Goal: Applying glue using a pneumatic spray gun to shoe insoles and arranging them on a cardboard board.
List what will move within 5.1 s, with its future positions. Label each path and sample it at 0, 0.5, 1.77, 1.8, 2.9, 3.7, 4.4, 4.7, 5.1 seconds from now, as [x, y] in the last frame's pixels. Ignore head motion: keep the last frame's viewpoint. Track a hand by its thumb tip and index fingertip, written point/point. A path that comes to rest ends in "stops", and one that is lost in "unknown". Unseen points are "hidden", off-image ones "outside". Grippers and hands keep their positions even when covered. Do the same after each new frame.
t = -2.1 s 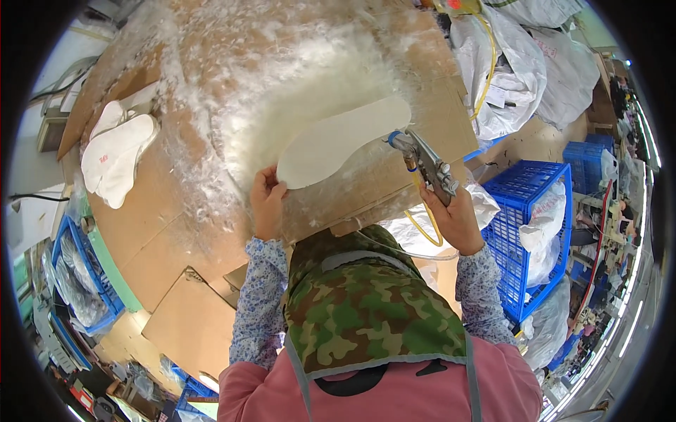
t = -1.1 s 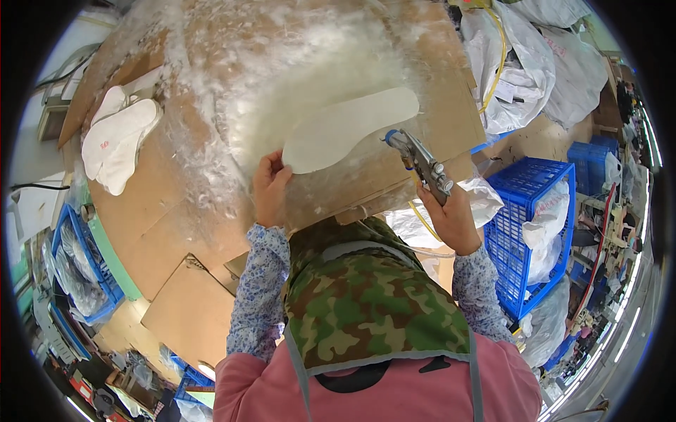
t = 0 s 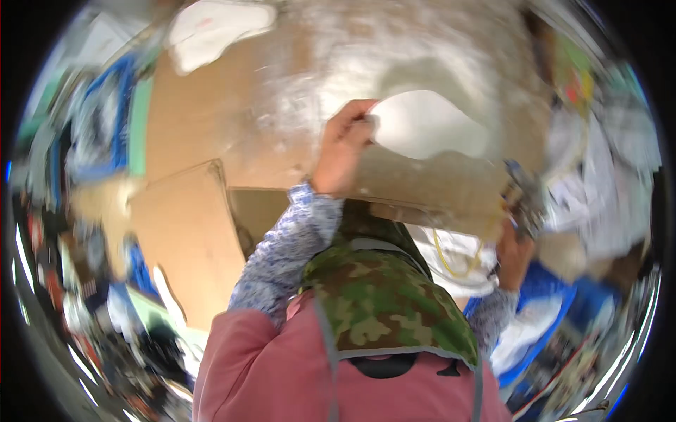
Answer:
pneumatic spray gun: [525, 200] [464, 167] [288, 225] [285, 226] [273, 223] [309, 190] [377, 209] [399, 201] [421, 206]
white insole: [428, 126] [208, 191] [208, 274] [208, 274] [204, 280] [193, 295] [168, 298] stops
white insole: [168, 295] [168, 295] [183, 276] [183, 276] [166, 299] stops
white insole with red stamp: [217, 32] [217, 32] [217, 32] [217, 32] [217, 32] [217, 32] [217, 32] [217, 32] [230, 21]
left hand: [373, 124]/[382, 108] [186, 270]/[179, 260] [185, 306]/[184, 303] [186, 305]/[185, 301] [207, 319]/[205, 320] [198, 330]/[194, 329] [178, 240]/[183, 239] [195, 119]/[198, 122] [192, 26]/[180, 23]
right hand: [508, 223]/[506, 216] [463, 205]/[458, 177] [291, 256]/[321, 245] [289, 257]/[319, 245] [278, 246]/[310, 249] [328, 222]/[325, 208] [377, 244]/[380, 235] [395, 233]/[402, 228] [406, 237]/[412, 230]

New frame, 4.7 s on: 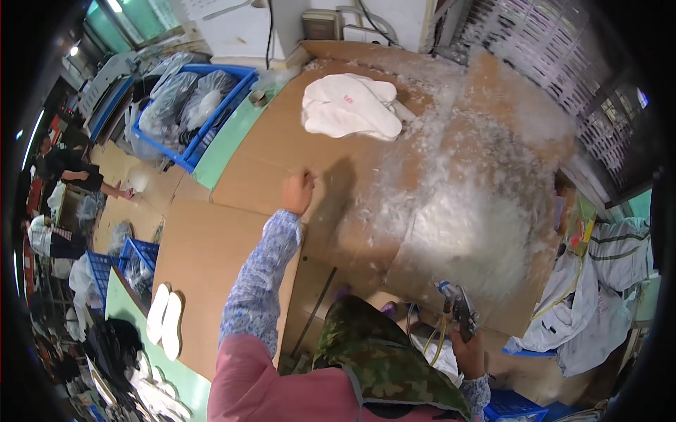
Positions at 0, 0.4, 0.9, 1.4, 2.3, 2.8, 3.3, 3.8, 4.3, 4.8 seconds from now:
pneumatic spray gun: [459, 308] [474, 314] [499, 333] [509, 349] [480, 305] [464, 299] [477, 301] [497, 306] [516, 309] [528, 309]
white insole with red stamp: [356, 104] [364, 108] [412, 84] [492, 250] [476, 258] stops
left hand: [312, 174]/[309, 177] [330, 88]/[322, 77] [396, 61]/[399, 58] [454, 233]/[462, 217] [429, 247]/[434, 237] stops
right hand: [452, 331]/[455, 329] [461, 334]/[463, 331] [482, 348]/[486, 339] [494, 362]/[497, 354] [472, 325]/[477, 315] [460, 319]/[468, 306] [471, 318]/[478, 308] [488, 323]/[494, 317] [505, 324]/[511, 317] [516, 323]/[523, 317]

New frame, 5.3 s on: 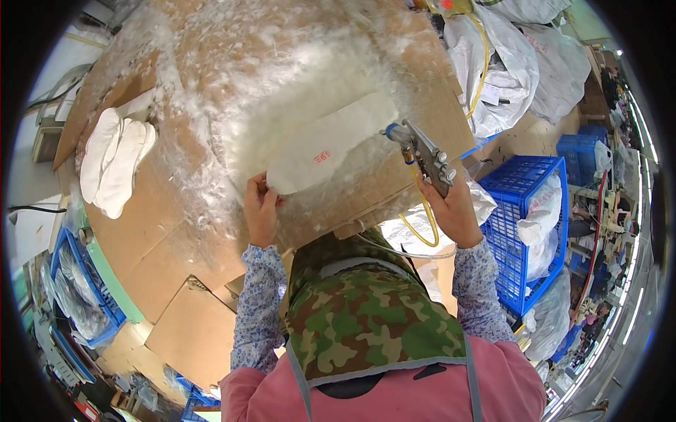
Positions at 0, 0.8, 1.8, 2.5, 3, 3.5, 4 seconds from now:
pneumatic spray gun: [426, 154] [469, 141] [306, 200] [384, 187] [441, 207] [448, 205] [362, 209]
white insole with red stamp: [328, 145] [237, 206] [250, 390] stops
white insole: [122, 169] [122, 169] [122, 169] [122, 169] [129, 131] [332, 133] [332, 139]
left hand: [271, 187]/[270, 175] [216, 218]/[212, 196] [292, 399]/[293, 404] [128, 201]/[119, 201] [97, 129]/[97, 125] [266, 143]/[267, 138] [276, 177]/[272, 169]
right hand: [426, 180]/[428, 168] [463, 181]/[453, 153] [344, 230]/[326, 210] [392, 224]/[384, 195] [436, 234]/[431, 218] [444, 234]/[440, 216] [376, 233]/[370, 210]

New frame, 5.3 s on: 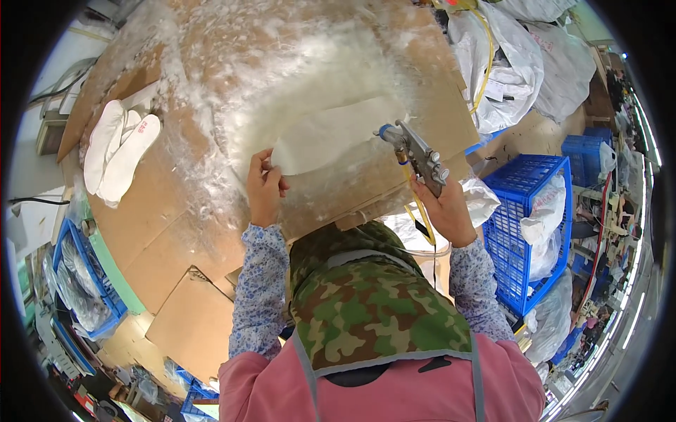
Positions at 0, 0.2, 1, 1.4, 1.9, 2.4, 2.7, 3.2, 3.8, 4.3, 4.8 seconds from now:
pneumatic spray gun: [418, 156] [429, 149] [405, 160] [365, 195] [412, 150] [330, 182] [315, 196] [337, 188] [380, 191] [421, 200] [369, 202]
white insole: [333, 136] [332, 136] [331, 136] [335, 130] [219, 262] [259, 355] [275, 360] [269, 381] stops
white insole with red stamp: [101, 145] [101, 145] [101, 145] [101, 145] [101, 145] [101, 145] [101, 145] [101, 145] [98, 142] [290, 74] [321, 140]
left hand: [277, 169]/[274, 152] [277, 169]/[274, 152] [276, 168]/[273, 156] [282, 165]/[279, 155] [212, 290]/[204, 280] [289, 377]/[283, 378] [301, 388]/[299, 391] [163, 294]/[154, 288] [89, 155]/[82, 154] [234, 105]/[201, 71] [269, 179]/[263, 164]
right hand: [417, 184]/[419, 168] [426, 177]/[431, 161] [407, 187]/[410, 174] [376, 223]/[374, 204] [425, 189]/[407, 158] [366, 208]/[340, 187] [350, 219]/[327, 202] [355, 225]/[345, 203] [380, 226]/[377, 207] [420, 235]/[419, 219] [383, 230]/[379, 204]

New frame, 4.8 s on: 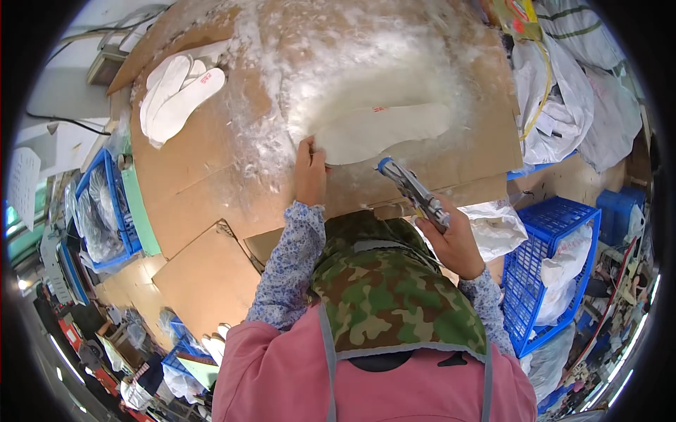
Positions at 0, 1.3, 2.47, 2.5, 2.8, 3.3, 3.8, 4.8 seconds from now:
pneumatic spray gun: [414, 193] [438, 173] [457, 162] [451, 163] [381, 187] [459, 159] [392, 175] [355, 184]
white insole with red stamp: [378, 130] [378, 132] [379, 132] [379, 131] [382, 129] [354, 135] [256, 302] hidden
left hand: [321, 152]/[319, 138] [321, 159]/[321, 143] [318, 156]/[322, 145] [318, 156]/[322, 145] [323, 154]/[327, 144] [310, 164]/[308, 154] [273, 338]/[267, 331] [193, 267]/[187, 260]
right hand: [422, 223]/[423, 198] [437, 200]/[442, 183] [452, 188]/[460, 174] [446, 190]/[455, 175] [389, 212]/[392, 195] [455, 195]/[456, 178] [417, 206]/[403, 183] [371, 219]/[368, 206]

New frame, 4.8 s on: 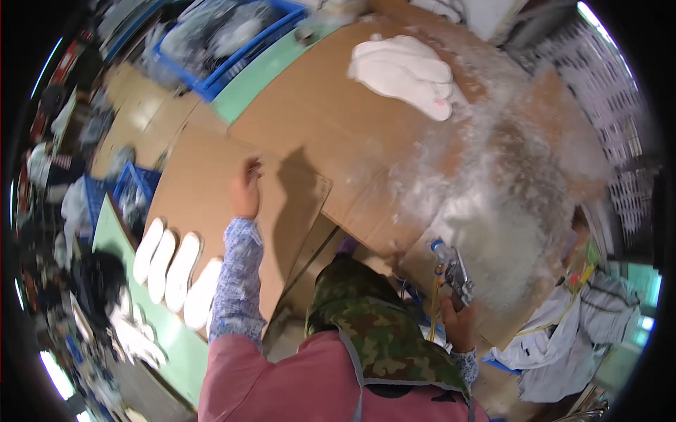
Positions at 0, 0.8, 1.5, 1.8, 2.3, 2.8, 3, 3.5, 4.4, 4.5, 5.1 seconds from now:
pneumatic spray gun: [454, 273] [478, 317] [471, 312] [470, 305] [494, 313] [513, 322] [513, 320] [510, 315] [487, 307] [494, 310] [482, 312]
white insole with red-stamped heel: [404, 87] [481, 122] [470, 258] [470, 260] [470, 262] [468, 260] [470, 260] [471, 261] [476, 261] [477, 259] [475, 254]
left hand: [254, 170]/[257, 160] [490, 112]/[490, 107] [439, 245]/[440, 240] [441, 246]/[444, 240] [440, 246]/[443, 240] [440, 245]/[442, 240] [440, 245]/[443, 241] [442, 246]/[444, 243] [444, 248]/[446, 246] [444, 247]/[446, 245] [440, 241]/[442, 238]
right hand: [443, 300]/[444, 292] [461, 330]/[462, 331] [461, 332]/[474, 317] [462, 325]/[471, 314] [484, 326]/[491, 320] [500, 330]/[507, 327] [499, 328]/[504, 325] [496, 324]/[500, 322] [477, 322]/[482, 316] [484, 324]/[490, 318] [475, 331]/[479, 325]

